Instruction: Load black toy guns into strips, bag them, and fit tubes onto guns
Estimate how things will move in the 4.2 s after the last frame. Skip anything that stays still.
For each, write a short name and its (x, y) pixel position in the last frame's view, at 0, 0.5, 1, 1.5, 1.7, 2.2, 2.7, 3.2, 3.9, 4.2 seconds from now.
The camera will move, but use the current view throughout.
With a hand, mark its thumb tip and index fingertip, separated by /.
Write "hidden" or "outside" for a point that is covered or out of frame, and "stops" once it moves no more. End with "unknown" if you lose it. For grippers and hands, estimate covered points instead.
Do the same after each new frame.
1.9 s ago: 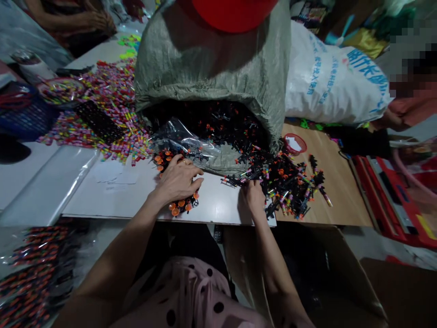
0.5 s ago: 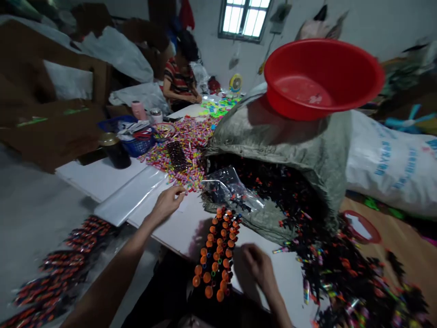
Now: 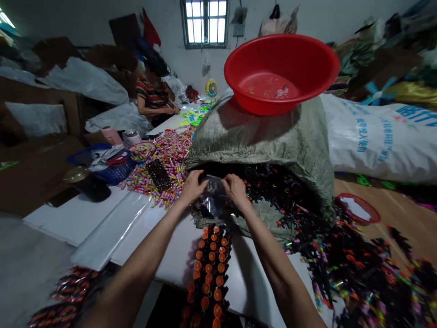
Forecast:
clear plastic bag: (214, 196) (226, 206) (234, 216) (251, 192) (251, 173) (251, 168) (257, 174) (280, 197) (257, 206) (271, 230)
left hand: (206, 179)/(204, 170) (205, 183)/(214, 183) (208, 181)/(222, 179) (221, 162)/(232, 157) (216, 146)/(224, 135) (228, 147)/(227, 136) (257, 204)/(250, 198) (255, 200)/(261, 199) (246, 182)/(243, 188) (271, 214)/(266, 217)
right hand: (221, 180)/(222, 182) (231, 183)/(229, 180) (257, 210)/(256, 212) (305, 181)/(299, 180) (304, 204)/(316, 188) (242, 201)/(239, 196) (247, 201)/(249, 204) (293, 210)/(299, 204) (304, 222)/(298, 215) (274, 228)/(273, 210)

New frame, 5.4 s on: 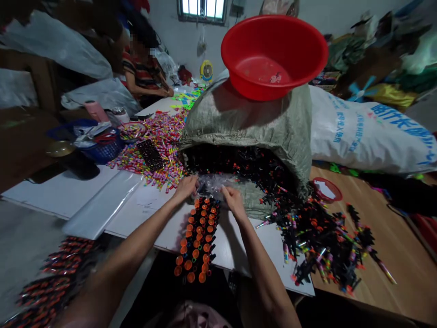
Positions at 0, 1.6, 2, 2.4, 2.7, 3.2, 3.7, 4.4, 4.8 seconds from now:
strip loaded with orange-tipped black toy guns: (198, 240) (202, 299) (195, 288) (198, 289) (204, 292) (205, 298) (199, 264) hidden outside
clear plastic bag: (212, 187) (206, 234) (206, 231) (207, 229) (210, 243) (212, 256) (206, 218) (85, 275) outside
right hand: (221, 185)/(219, 194) (214, 264)/(210, 266) (217, 265)/(213, 262) (219, 258)/(215, 259) (221, 284)/(218, 290) (219, 326)/outside (218, 231)/(229, 236) (143, 161)/(151, 171) (158, 210)/(159, 205)

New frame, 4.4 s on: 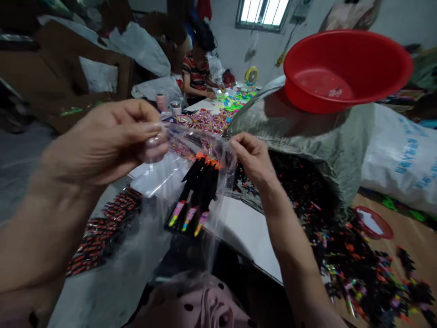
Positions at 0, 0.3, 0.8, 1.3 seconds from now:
strip loaded with orange-tipped black toy guns: (197, 196) (125, 224) (127, 209) (126, 235)
clear plastic bag: (191, 200) (124, 230) (132, 203) (137, 230)
small white paper label: hidden (196, 184) (178, 178) (142, 205)
left hand: (151, 118)/(150, 129) (99, 179)/(89, 183) (112, 201)/(108, 208) (128, 203)/(123, 207)
right hand: (221, 144)/(221, 152) (196, 190)/(196, 186) (176, 182)/(178, 187) (138, 205)/(141, 206)

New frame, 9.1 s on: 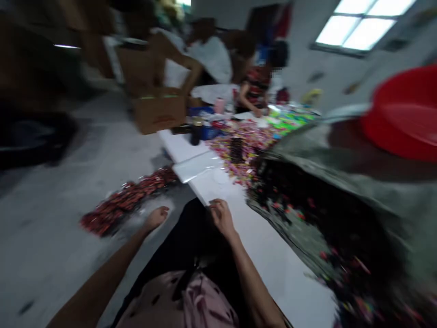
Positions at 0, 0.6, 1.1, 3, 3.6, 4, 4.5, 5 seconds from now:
black perforated plastic strip: (236, 149) (236, 149) hidden hidden (258, 256) (258, 267) (257, 257) (262, 256)
black toy gun with orange tip: hidden hidden hidden hidden (307, 249) (283, 238) (275, 226) (275, 226)
black toy gun with orange tip: hidden hidden hidden hidden hidden hidden (307, 235) (289, 237)
left hand: (181, 198)/(179, 198) (281, 179)/(280, 172) (293, 187)/(282, 181) unknown
right hand: (217, 210)/(213, 209) (295, 210)/(301, 206) (377, 287)/(372, 280) (342, 248)/(331, 246) (280, 235)/(278, 238) (264, 230)/(264, 229) (313, 240)/(303, 235) (291, 252)/(292, 246)

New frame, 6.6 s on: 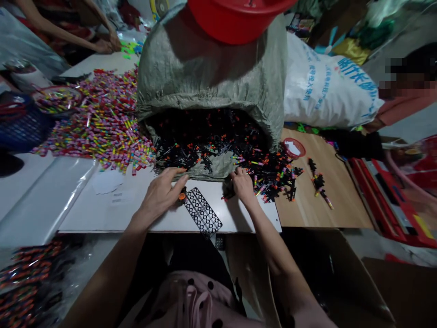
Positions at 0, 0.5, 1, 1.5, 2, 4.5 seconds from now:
black toy gun with orange tip: (231, 180) (212, 182) (214, 193) (190, 202) (188, 199) hidden
left hand: (186, 178)/(187, 174) (192, 180)/(189, 191) (189, 180)/(187, 190) (192, 176)/(188, 189) (192, 175)/(190, 176) (185, 216)/(182, 211)
right hand: (232, 180)/(227, 180) (213, 201)/(210, 198) (196, 203)/(195, 198) (187, 207)/(186, 205) (231, 185)/(229, 185) (223, 200)/(221, 201)

